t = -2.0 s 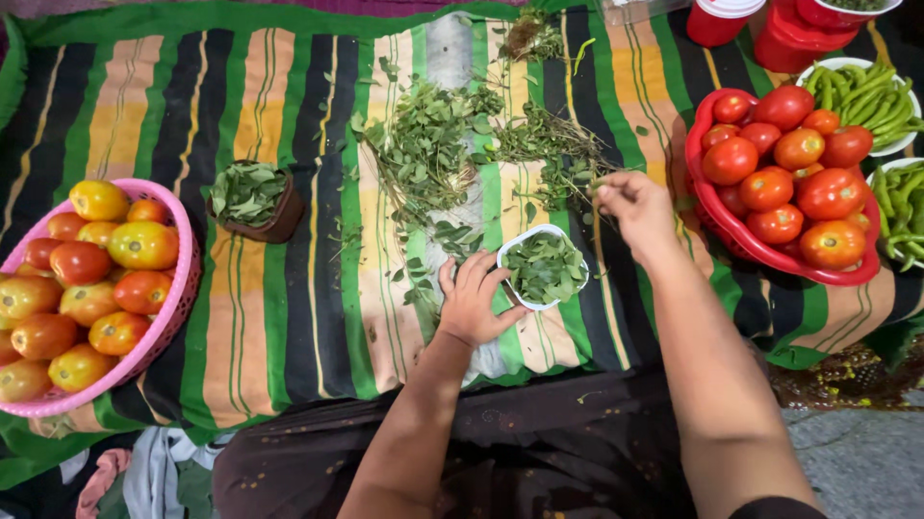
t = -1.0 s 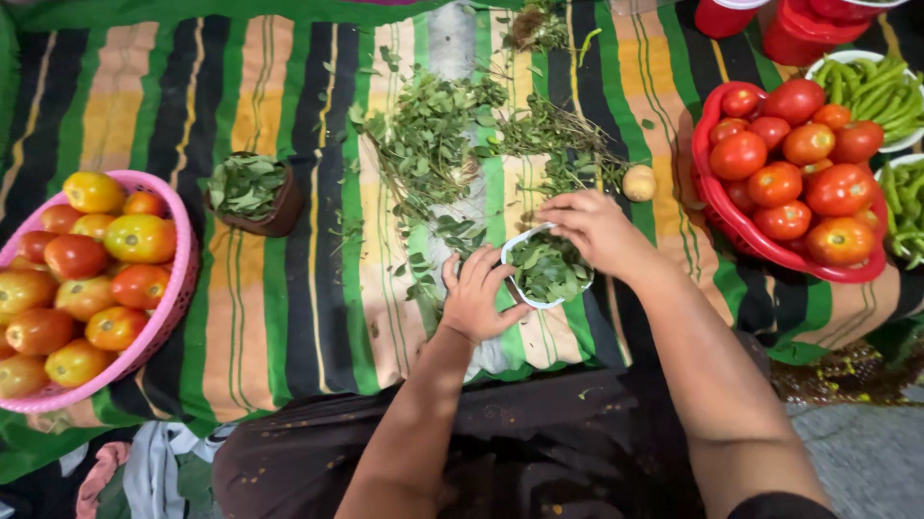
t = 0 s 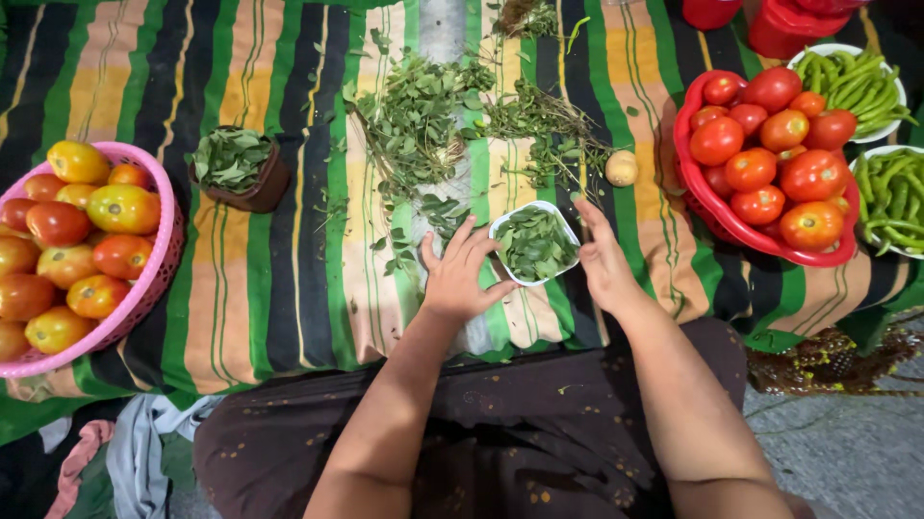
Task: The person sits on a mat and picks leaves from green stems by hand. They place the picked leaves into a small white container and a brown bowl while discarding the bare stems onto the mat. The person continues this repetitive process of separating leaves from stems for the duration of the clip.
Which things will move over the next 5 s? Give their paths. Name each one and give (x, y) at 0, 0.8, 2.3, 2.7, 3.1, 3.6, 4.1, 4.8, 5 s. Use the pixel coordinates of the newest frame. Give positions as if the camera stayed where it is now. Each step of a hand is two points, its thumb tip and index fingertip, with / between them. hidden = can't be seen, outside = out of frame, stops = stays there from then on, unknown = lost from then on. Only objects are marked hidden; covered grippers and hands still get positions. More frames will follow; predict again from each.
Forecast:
small white square container: (534, 244) (586, 221) (631, 207) (541, 245) (525, 225) (517, 203) (520, 210) (489, 208) (469, 209)
brown square bowl: (240, 169) (240, 169) (562, 217) (560, 219) (556, 222) (549, 228) stops
handful of picked green leaves: (534, 244) (587, 221) (630, 207) (541, 245) (520, 230) (523, 211) (532, 242) (549, 250) hidden
left hand: (515, 286)/(495, 246) (380, 210)/(356, 198) (563, 281)/(498, 194) (572, 319)/(490, 207) (555, 286)/(486, 196) (537, 255)/(493, 169) (542, 264)/(496, 175) (509, 257)/(448, 178) (493, 257)/(429, 181)
right hand: (588, 247)/(584, 202) (639, 207)/(601, 192) (702, 191)/(657, 167) (603, 224)/(573, 209) (529, 264)/(508, 228) (522, 242)/(509, 225) (520, 233)/(539, 235) (542, 196)/(551, 206) (526, 225)/(534, 220)

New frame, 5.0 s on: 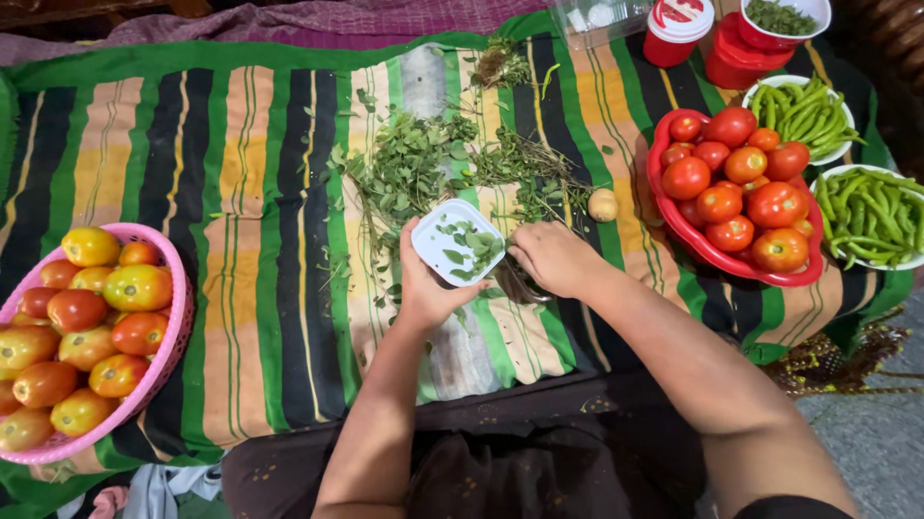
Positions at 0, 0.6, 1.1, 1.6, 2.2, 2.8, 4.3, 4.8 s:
small white square container: (458, 242) (460, 240) (483, 232) (471, 227) (468, 229) (468, 229) (548, 213) (332, 222)
left hand: (483, 286)/(418, 218) (482, 286)/(420, 217) (509, 279)/(441, 209) (497, 271)/(426, 202) (492, 275)/(425, 203) (493, 276)/(425, 201) (512, 253)/(560, 221) (364, 247)/(269, 228)
right hand: (512, 253)/(520, 247) (529, 303)/(516, 278) (534, 280)/(517, 261) (526, 272)/(515, 252) (553, 257)/(537, 240) (541, 274)/(532, 275) (576, 239)/(575, 223) (621, 280)/(621, 265)

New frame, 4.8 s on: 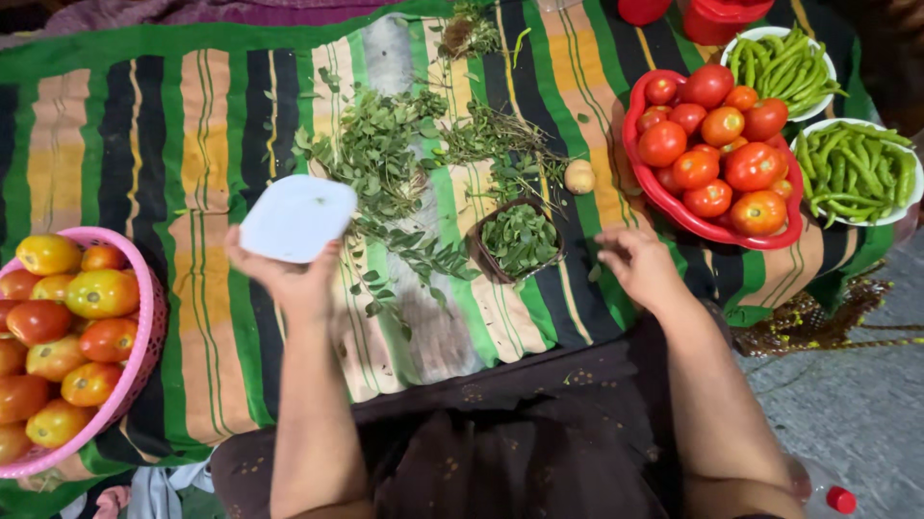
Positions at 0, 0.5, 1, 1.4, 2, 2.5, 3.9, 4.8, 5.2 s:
small white square container: (297, 219) (279, 249) (288, 260) stops
left hand: (334, 241)/(232, 229) (324, 259)/(234, 263) (495, 305)/(435, 236) (535, 287)/(473, 224) (535, 293)/(477, 231) stops
right hand: (602, 256)/(601, 241) (582, 213)/(585, 207) (591, 200)/(581, 192) (532, 185)/(520, 167) (530, 174)/(529, 166) (550, 157)/(547, 152) (555, 165)/(553, 157) (532, 156)/(517, 153) (548, 235)/(520, 226)

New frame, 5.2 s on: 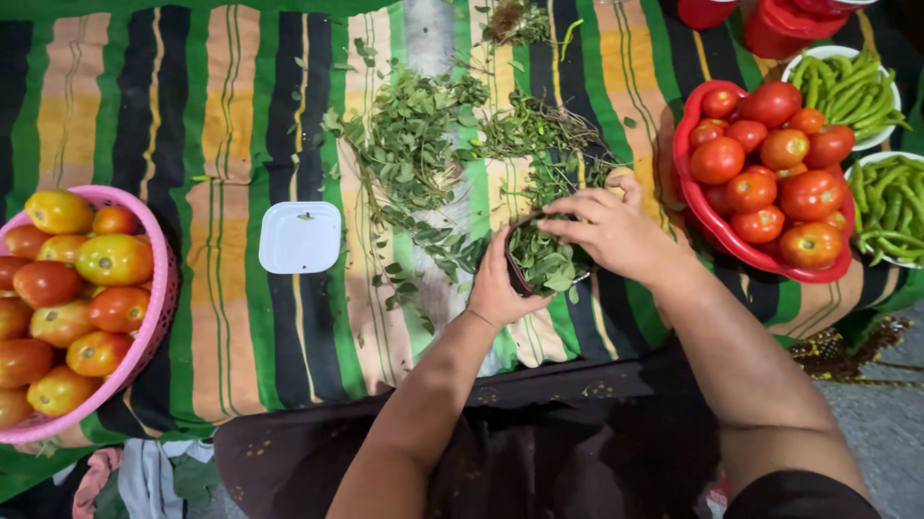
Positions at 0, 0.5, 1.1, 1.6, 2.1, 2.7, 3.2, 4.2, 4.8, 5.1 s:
brown square bowl: (549, 255) (546, 254) (547, 254) (547, 255) (549, 254) (547, 253) (546, 251) (617, 213) stops
left hand: (552, 295)/(501, 226) (547, 292)/(495, 228) (547, 292)/(495, 228) (546, 294)/(496, 228) (548, 294)/(498, 227) (550, 293)/(500, 226) (549, 291)/(495, 223) (585, 264)/(559, 189) (315, 206)/(304, 192) (365, 204)/(354, 210)
right hand: (577, 241)/(548, 228) (585, 299)/(583, 283) (599, 273)/(599, 263) (662, 229)/(661, 196) (657, 220)/(662, 215) (622, 223)/(626, 218) (616, 250)/(604, 227) (586, 248)/(646, 211) (583, 253)/(669, 212) (580, 269)/(646, 238)

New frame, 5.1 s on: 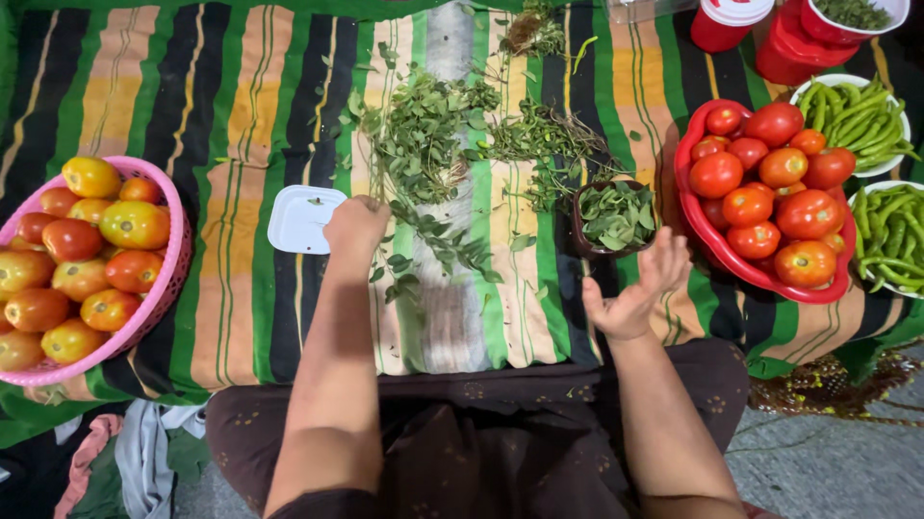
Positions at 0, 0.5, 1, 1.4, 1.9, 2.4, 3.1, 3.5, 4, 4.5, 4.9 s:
long leafy green stem: (385, 205) (382, 201) (481, 248) (487, 236) (387, 222) (394, 203) (333, 208) (400, 197) (449, 202) (425, 216) (319, 197)
left hand: (387, 202)/(377, 208) (385, 219)/(390, 210) (487, 259)/(484, 248) (487, 250)/(487, 236) (365, 205)/(387, 210) (396, 205)/(407, 203) (332, 202)/(340, 197) (425, 216)/(422, 222) (491, 250)/(488, 257) (463, 241)/(462, 247) (373, 228)/(373, 237)
right hand: (587, 276)/(652, 247) (539, 280)/(551, 258) (496, 286)/(514, 216) (507, 267)/(506, 247) (492, 301)/(488, 292) (551, 239)/(538, 239) (503, 292)/(498, 293) (545, 252)/(533, 246) (497, 273)/(500, 275) (546, 255)/(538, 255) (662, 183)/(661, 181)

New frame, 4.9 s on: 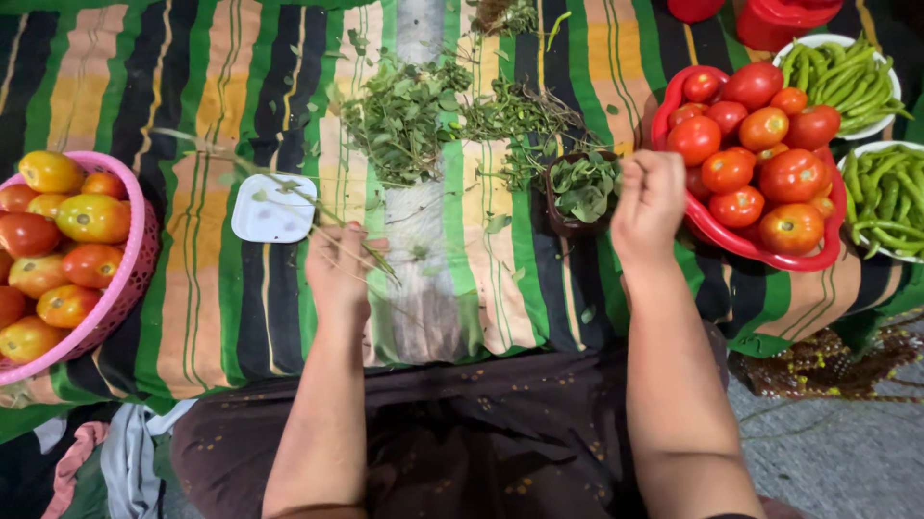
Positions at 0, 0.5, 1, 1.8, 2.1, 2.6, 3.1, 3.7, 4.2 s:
long leafy green stem: (296, 195) (326, 199) (348, 206) (448, 291) (483, 237) (472, 226) (473, 229) (401, 204) (363, 205)
left hand: (352, 225)/(353, 235) (370, 236)/(371, 238) (388, 241)/(389, 245) (453, 271)/(453, 276) (451, 275)/(448, 273) (425, 267)/(429, 245) (429, 261)/(427, 266) (392, 246)/(389, 245) (378, 219)/(396, 210)
right hand: (630, 162)/(630, 161) (564, 200)/(570, 183) (576, 191)/(578, 173) (557, 178)/(549, 154) (540, 179)/(520, 168) (551, 178)/(531, 189) (509, 209)/(495, 219) (428, 294)/(429, 291) (520, 246)/(510, 252)

